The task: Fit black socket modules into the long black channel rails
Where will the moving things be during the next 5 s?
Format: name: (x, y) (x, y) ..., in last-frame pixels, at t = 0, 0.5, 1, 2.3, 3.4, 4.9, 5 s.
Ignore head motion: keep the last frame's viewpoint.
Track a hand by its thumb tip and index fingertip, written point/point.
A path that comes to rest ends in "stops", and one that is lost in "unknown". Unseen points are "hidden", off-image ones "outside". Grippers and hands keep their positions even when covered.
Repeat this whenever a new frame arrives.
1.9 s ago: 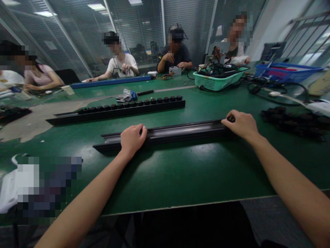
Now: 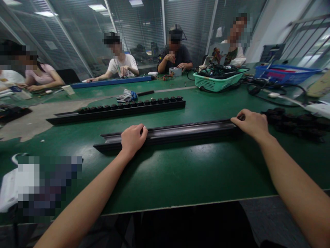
empty black channel rail: (173, 135) (173, 135) (173, 135) (173, 135) (173, 135) (175, 143) (177, 144)
black socket module: (241, 118) (244, 117) (248, 117) (268, 120) hidden hidden hidden
right hand: (232, 119)/(238, 120) (235, 119)/(241, 119) (238, 119)/(244, 119) (258, 120)/(273, 117) (255, 114)/(257, 112) (186, 157)/(187, 140) (183, 159)/(183, 141)

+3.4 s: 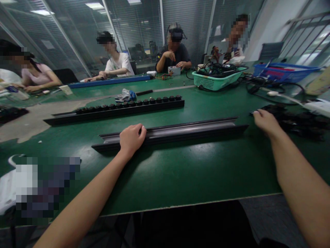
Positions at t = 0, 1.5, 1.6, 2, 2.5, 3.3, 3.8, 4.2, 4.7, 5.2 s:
empty black channel rail: (172, 134) (165, 147) (167, 149) (159, 157) hidden (268, 124) (270, 114) (268, 111) (268, 108) (267, 106)
left hand: (144, 127)/(142, 132) (144, 131)/(142, 137) (145, 132)/(143, 138) (144, 130)/(146, 126) (148, 133)/(145, 140) (153, 134)/(146, 141) (153, 133)/(147, 139) (153, 132)/(147, 138) (153, 132)/(146, 139) (152, 133)/(145, 141)
right hand: (254, 112)/(256, 111) (185, 157)/(185, 140) (182, 159)/(182, 141) (182, 157)/(187, 141) (213, 118)/(226, 109) (246, 121)/(262, 117) (254, 118)/(270, 111) (258, 116)/(272, 109) (259, 114)/(273, 107) (259, 114)/(273, 106)

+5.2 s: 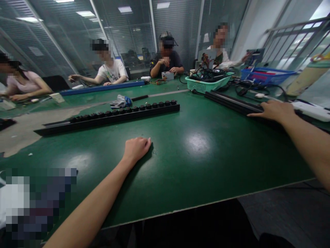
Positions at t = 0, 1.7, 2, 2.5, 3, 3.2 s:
empty black channel rail: (255, 111) (256, 124) stops
black channel rail with sockets: (114, 116) hidden (119, 121) (117, 133) (143, 140) (146, 138)
left hand: (151, 140)/(145, 147) (147, 142)/(144, 149) (147, 142)/(144, 148) (149, 144)/(145, 150) (145, 137)/(142, 131) (145, 135)/(141, 128)

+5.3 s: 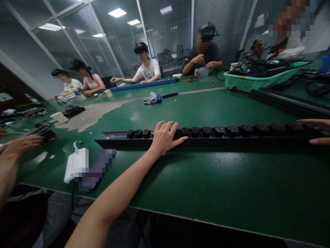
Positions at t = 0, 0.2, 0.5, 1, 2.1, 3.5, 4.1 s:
black channel rail with sockets: (193, 138) (188, 138) (186, 137) (186, 136) (189, 135) stops
black socket module: (296, 128) (296, 128) (296, 128) (296, 128) (307, 126) outside outside
left hand: (186, 138)/(178, 125) (179, 133)/(169, 131) (179, 132)/(170, 131) (178, 130)/(171, 130) stops

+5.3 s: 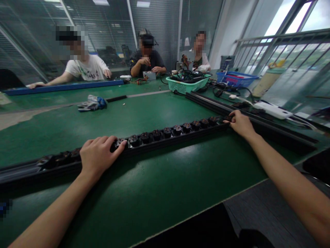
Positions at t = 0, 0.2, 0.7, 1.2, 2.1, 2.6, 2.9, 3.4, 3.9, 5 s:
black socket module: (229, 118) (223, 118) (210, 113) stops
black socket module: (212, 121) (212, 121) (212, 121) (211, 121) (214, 120) (217, 119) (218, 119) (222, 119) (225, 118) (232, 116)
right hand: (223, 120)/(228, 115) (223, 122)/(223, 114) (222, 114)/(218, 115) (211, 122)/(209, 119) (209, 122)/(210, 119) (210, 122)/(211, 119) (211, 121)/(212, 119) (214, 121)/(214, 118) (216, 120)/(217, 117) (224, 118)/(226, 116)

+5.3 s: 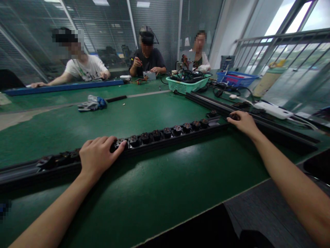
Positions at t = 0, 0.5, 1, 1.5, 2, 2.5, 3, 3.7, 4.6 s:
black socket module: (235, 117) (224, 120) (198, 108) stops
black socket module: (204, 123) (204, 123) (204, 123) (204, 123) (203, 123) (204, 123) (204, 123) (208, 122) (214, 121)
right hand: (227, 118)/(229, 117) (224, 117)/(227, 115) (229, 109)/(219, 118) (213, 117)/(211, 116) (200, 123)/(199, 123) (200, 123)/(198, 122) (200, 123)/(198, 122) (201, 124)/(202, 120) (205, 123)/(208, 120)

